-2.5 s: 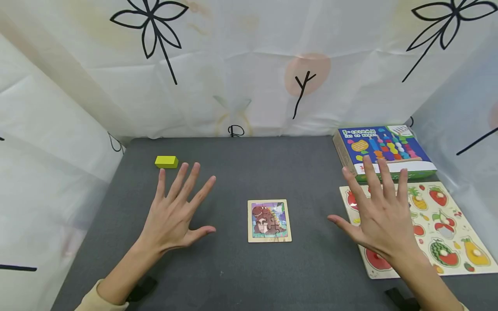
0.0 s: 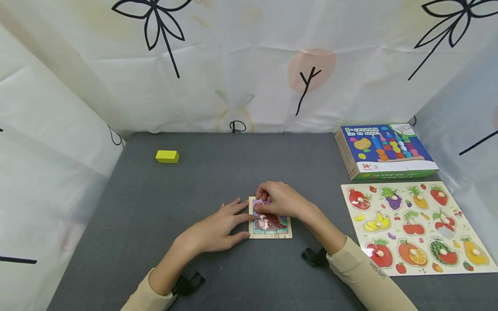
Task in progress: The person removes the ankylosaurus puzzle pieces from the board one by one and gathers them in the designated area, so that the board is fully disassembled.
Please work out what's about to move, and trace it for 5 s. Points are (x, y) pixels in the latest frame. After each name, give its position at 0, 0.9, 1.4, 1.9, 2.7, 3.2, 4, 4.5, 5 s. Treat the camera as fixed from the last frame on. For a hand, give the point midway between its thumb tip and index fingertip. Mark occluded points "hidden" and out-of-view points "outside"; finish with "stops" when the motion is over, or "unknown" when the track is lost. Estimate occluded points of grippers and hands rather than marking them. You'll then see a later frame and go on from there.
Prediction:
purple and red corner puzzle piece: (258, 206) (259, 206) (259, 206) (276, 202) (299, 199) (299, 199) hidden hidden hidden
right hand: (255, 206) (256, 206) (257, 203) (275, 200) (300, 195) (299, 194) (270, 206) (261, 206) (262, 207)

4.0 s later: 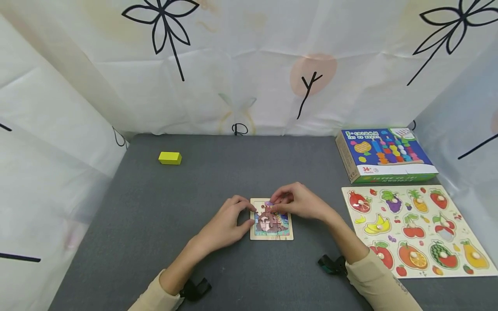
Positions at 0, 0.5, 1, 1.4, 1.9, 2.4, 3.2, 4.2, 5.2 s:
purple and red edge puzzle piece: (269, 206) (269, 206) (269, 206) (269, 205) (270, 205) (271, 205) (269, 206) (271, 205) (312, 204)
left hand: (254, 218) (254, 219) (253, 219) (253, 219) (254, 220) (254, 220) (262, 224) (269, 225) (269, 226)
right hand: (271, 208) (262, 208) (263, 209) (264, 210) (264, 207) (268, 205) (267, 206) (271, 205) (313, 204)

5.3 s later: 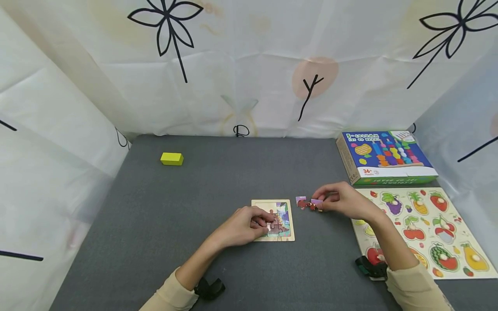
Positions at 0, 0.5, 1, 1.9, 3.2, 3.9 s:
left hand: (269, 227) (270, 227) (271, 229) (276, 229) (279, 235) (279, 235)
right hand: (316, 204) (320, 200) (319, 198) (287, 206) (279, 212) (284, 206)

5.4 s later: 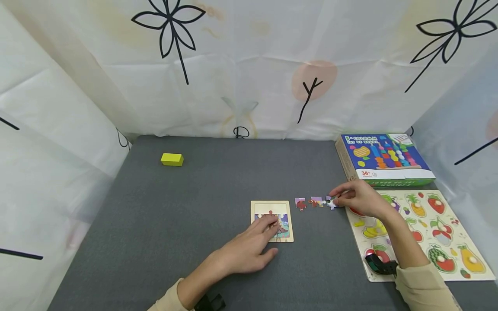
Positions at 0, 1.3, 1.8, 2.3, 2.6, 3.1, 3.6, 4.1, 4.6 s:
left hand: (278, 239) (272, 253) (268, 251) stops
right hand: (333, 201) (318, 203) (284, 213) (257, 219) (256, 219) (257, 219) (257, 220) (257, 219) (267, 217)

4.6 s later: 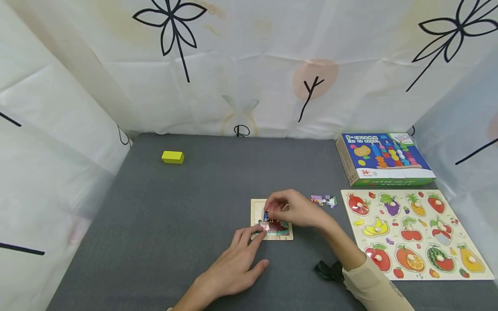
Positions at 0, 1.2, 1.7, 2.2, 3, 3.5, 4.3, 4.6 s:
blue-edged dinosaur face puzzle piece: (268, 217) (304, 218) stops
right hand: (267, 215) (303, 216) (299, 214) (301, 214) (288, 215) (274, 215) (269, 215) (270, 215)

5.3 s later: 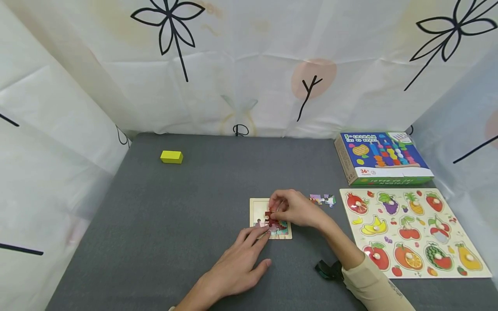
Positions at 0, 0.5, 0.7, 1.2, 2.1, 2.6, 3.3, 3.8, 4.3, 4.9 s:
red-brown dinosaur body puzzle piece: (271, 217) (274, 218) (278, 219) (299, 214) (317, 216) (317, 216) hidden hidden hidden hidden
left hand: (270, 248) (270, 247) (270, 247) (272, 246) (273, 245) (273, 245) (277, 252) (285, 253) stops
right hand: (270, 215) (274, 215) (280, 215) (301, 212) (317, 213) (316, 212) (294, 217) (278, 216) stops

